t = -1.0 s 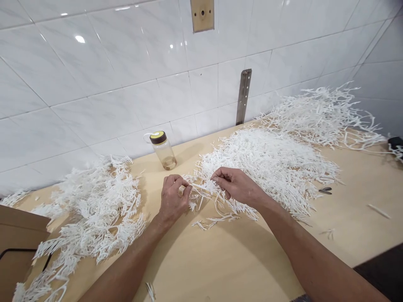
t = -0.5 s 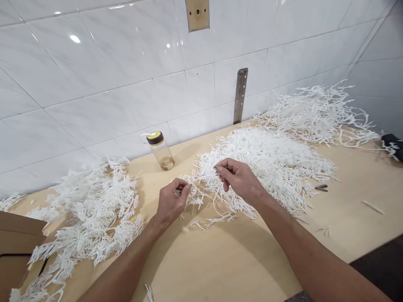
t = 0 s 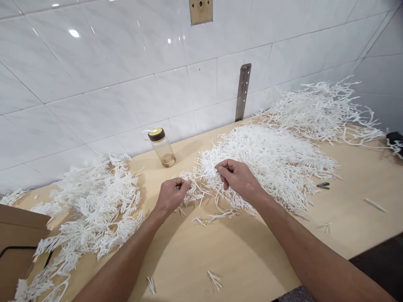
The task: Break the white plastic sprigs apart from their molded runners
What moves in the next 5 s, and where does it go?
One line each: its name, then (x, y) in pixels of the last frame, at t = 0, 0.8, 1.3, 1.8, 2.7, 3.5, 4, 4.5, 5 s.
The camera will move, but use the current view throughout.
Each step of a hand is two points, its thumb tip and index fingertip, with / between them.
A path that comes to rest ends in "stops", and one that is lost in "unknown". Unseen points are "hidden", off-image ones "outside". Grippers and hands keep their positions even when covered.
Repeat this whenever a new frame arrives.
tangled bunch of white plastic sprigs on runners: (195, 190) (186, 187) (183, 181) (184, 175) (189, 176) (190, 184) (191, 181) (194, 179) (191, 176)
left hand: (192, 182)/(188, 192) (183, 171)/(181, 181) (177, 168)/(176, 174) (178, 167)/(177, 172) (186, 174)/(187, 179) (186, 172)/(189, 179) (184, 167)/(189, 174) (194, 177)/(194, 180) (191, 176)/(188, 181)
right hand: (218, 167)/(218, 172) (220, 299)/outside (179, 241)/(170, 219) (193, 196)/(186, 179) (195, 167)/(190, 162) (196, 172)/(193, 178) (198, 178)/(201, 184) (202, 176)/(205, 181) (200, 175)/(204, 180)

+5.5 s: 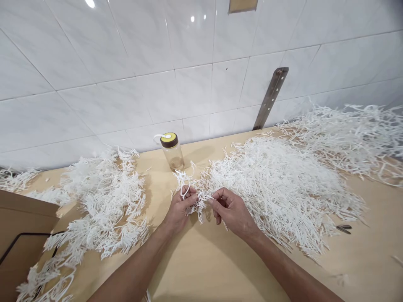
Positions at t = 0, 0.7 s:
left hand: (200, 195)/(196, 193) (205, 196)/(204, 200)

